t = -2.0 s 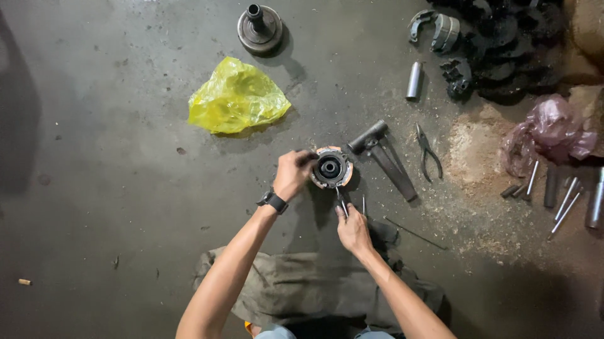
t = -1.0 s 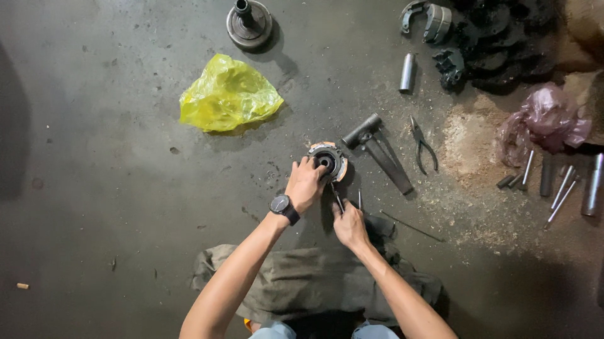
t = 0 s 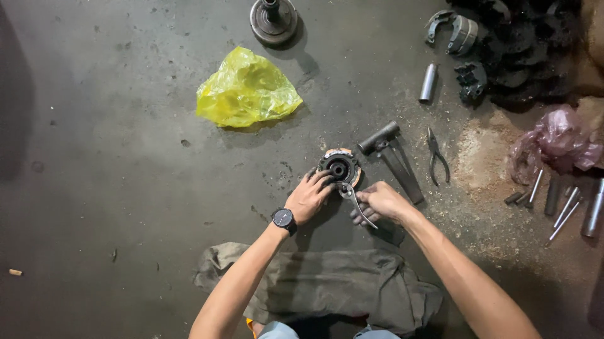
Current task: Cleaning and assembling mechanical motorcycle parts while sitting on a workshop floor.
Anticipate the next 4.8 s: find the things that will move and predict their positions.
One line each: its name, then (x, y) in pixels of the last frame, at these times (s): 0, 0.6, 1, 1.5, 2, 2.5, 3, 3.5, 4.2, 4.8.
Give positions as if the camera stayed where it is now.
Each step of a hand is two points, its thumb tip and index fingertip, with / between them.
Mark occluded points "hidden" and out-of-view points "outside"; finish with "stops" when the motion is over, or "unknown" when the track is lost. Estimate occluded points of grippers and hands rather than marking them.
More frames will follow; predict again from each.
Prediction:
slip-joint pliers: (356, 203) (356, 203) (354, 199) (354, 197) (379, 188) (354, 184) (339, 184) (340, 180) (343, 185) (399, 182)
left hand: (323, 197)/(334, 183) (324, 199)/(337, 185) (325, 200)/(336, 187) (323, 198)/(334, 184) (288, 182)/(292, 166) (278, 172)/(280, 163) (320, 165)/(321, 159) (328, 175)/(326, 166) (304, 170)/(305, 159) (351, 185)/(353, 145)
right hand: (360, 192)/(355, 200) (352, 190)/(351, 201) (350, 189)/(351, 187) (355, 199)/(363, 207) (365, 187)/(367, 184) (349, 187)/(349, 191) (341, 186)/(346, 197) (340, 187)/(340, 191) (346, 184)/(346, 194) (394, 186)/(386, 194)

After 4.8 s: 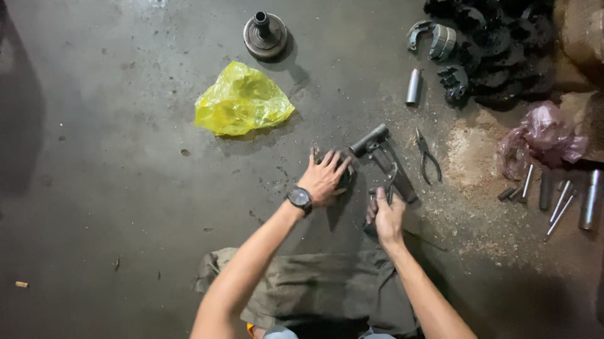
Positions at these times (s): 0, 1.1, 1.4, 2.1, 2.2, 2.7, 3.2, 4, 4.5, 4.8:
slip-joint pliers: (388, 186) (346, 207) (343, 205) (341, 202) (342, 201) (341, 202) (341, 203) (344, 205) (353, 209) (352, 206)
left hand: (342, 190)/(342, 151) (328, 181)/(324, 180) (326, 182)/(324, 180) (323, 181)/(322, 183) (313, 178)/(310, 181) (282, 163)/(279, 157) (331, 180)/(328, 175) (326, 199)/(331, 181) (320, 202)/(329, 189) (321, 202)/(332, 189)
right hand: (383, 189)/(376, 197) (344, 213)/(348, 227) (340, 209)/(345, 218) (336, 209)/(342, 209) (337, 208)/(343, 210) (336, 206)/(342, 210) (338, 207)/(342, 210) (344, 211)/(351, 214) (355, 195)/(351, 208) (352, 193)/(351, 204)

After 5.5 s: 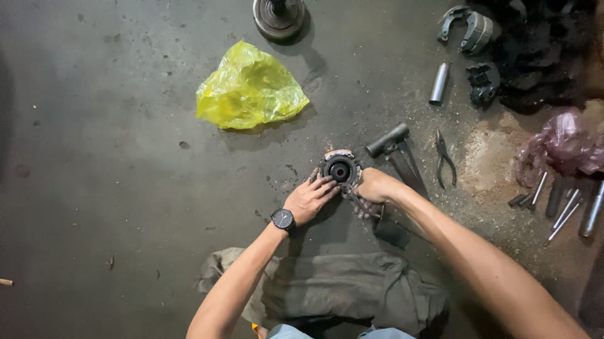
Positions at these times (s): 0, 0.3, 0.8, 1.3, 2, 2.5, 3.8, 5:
slip-joint pliers: (357, 202) (356, 202) (362, 201) (366, 181) (362, 200) (362, 201) (357, 198) (386, 188)
left hand: (325, 200)/(339, 186) (326, 202)/(340, 188) (327, 202)/(338, 189) (330, 200)/(337, 188) (331, 201)/(340, 189) (331, 203)/(342, 188) (332, 202)/(343, 186) (324, 184)/(345, 144)
right hand: (356, 191)/(354, 197) (360, 193)/(366, 195) (364, 198)/(365, 201) (374, 186)/(373, 188) (362, 190)/(361, 199) (367, 189)/(370, 188) (367, 189)/(372, 191) (377, 195)/(369, 199)

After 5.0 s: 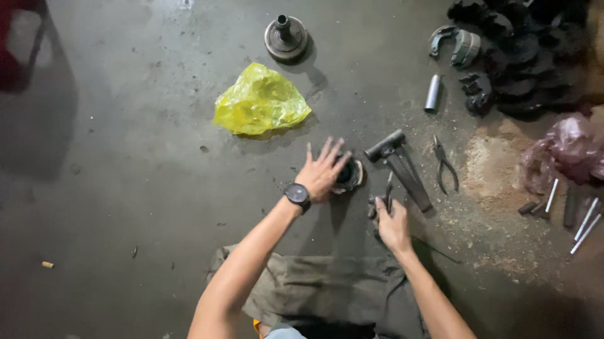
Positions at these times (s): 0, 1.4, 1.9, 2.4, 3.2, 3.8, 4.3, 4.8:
slip-joint pliers: (388, 193) (348, 193) (349, 190) (382, 193) (355, 203) stops
left hand: (329, 189)/(346, 151) (338, 185)/(334, 175) (339, 185)/(336, 176) (300, 181)/(301, 178) (336, 193)/(341, 150) (337, 194)/(340, 150) (288, 186)/(282, 180) (305, 188)/(302, 181)
right hand: (379, 199)/(372, 205) (348, 197)/(352, 205) (351, 193)/(353, 204) (371, 198)/(370, 210) (352, 208)/(357, 218) (349, 208)/(355, 208) (348, 209)/(353, 212) (346, 209)/(351, 211)

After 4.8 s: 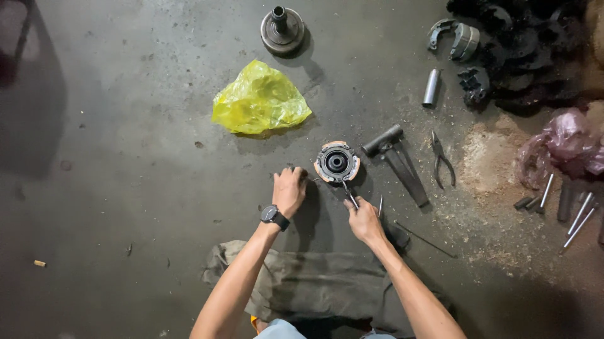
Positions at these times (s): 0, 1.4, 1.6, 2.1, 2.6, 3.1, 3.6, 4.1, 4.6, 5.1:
round clutch shoe assembly: (337, 162) (339, 163) (338, 163) (346, 169) (347, 170) stops
slip-joint pliers: (351, 197) (353, 197) (354, 198) (369, 204) stops
left hand: (305, 180)/(302, 173) (336, 188)/(342, 175) (335, 185)/(340, 175) (331, 196)/(341, 183) (333, 196)/(344, 184) stops
right hand: (347, 201)/(351, 204) (349, 201)/(353, 203) (351, 203)/(357, 206) (368, 191)/(365, 200) (368, 190)/(368, 201) (364, 189)/(365, 199) (363, 186)/(370, 193) (366, 189)/(375, 192) (364, 190)/(365, 200) (370, 190)/(379, 191)

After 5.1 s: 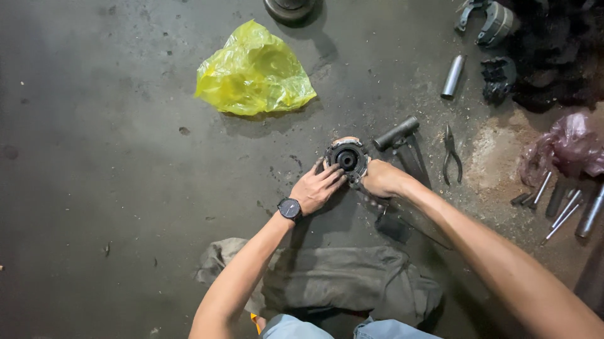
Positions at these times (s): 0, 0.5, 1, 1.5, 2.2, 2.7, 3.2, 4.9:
round clutch shoe assembly: (347, 160) (344, 155) (338, 154) (334, 146) (347, 144) (330, 141) (310, 135) hidden
slip-joint pliers: (361, 190) (359, 174) (345, 170) (362, 169) (369, 157) (427, 133) (436, 128) hidden
grey-green cloth rag: (320, 282) (320, 282) (320, 282) (320, 282) (320, 282) (320, 282) (320, 282) (585, 135)
left hand: (332, 191)/(345, 176) (325, 181)/(332, 166) (317, 166)/(313, 142) (311, 173)/(323, 122) (337, 176)/(343, 123) (333, 168)/(327, 120) (313, 154)/(305, 118) unknown
right hand: (367, 180)/(374, 180) (362, 184)/(369, 189) (357, 184)/(358, 180) (371, 180)/(372, 178) (381, 166)/(380, 164) (425, 152)/(438, 138) (425, 222)/(438, 211) (579, 162)/outside

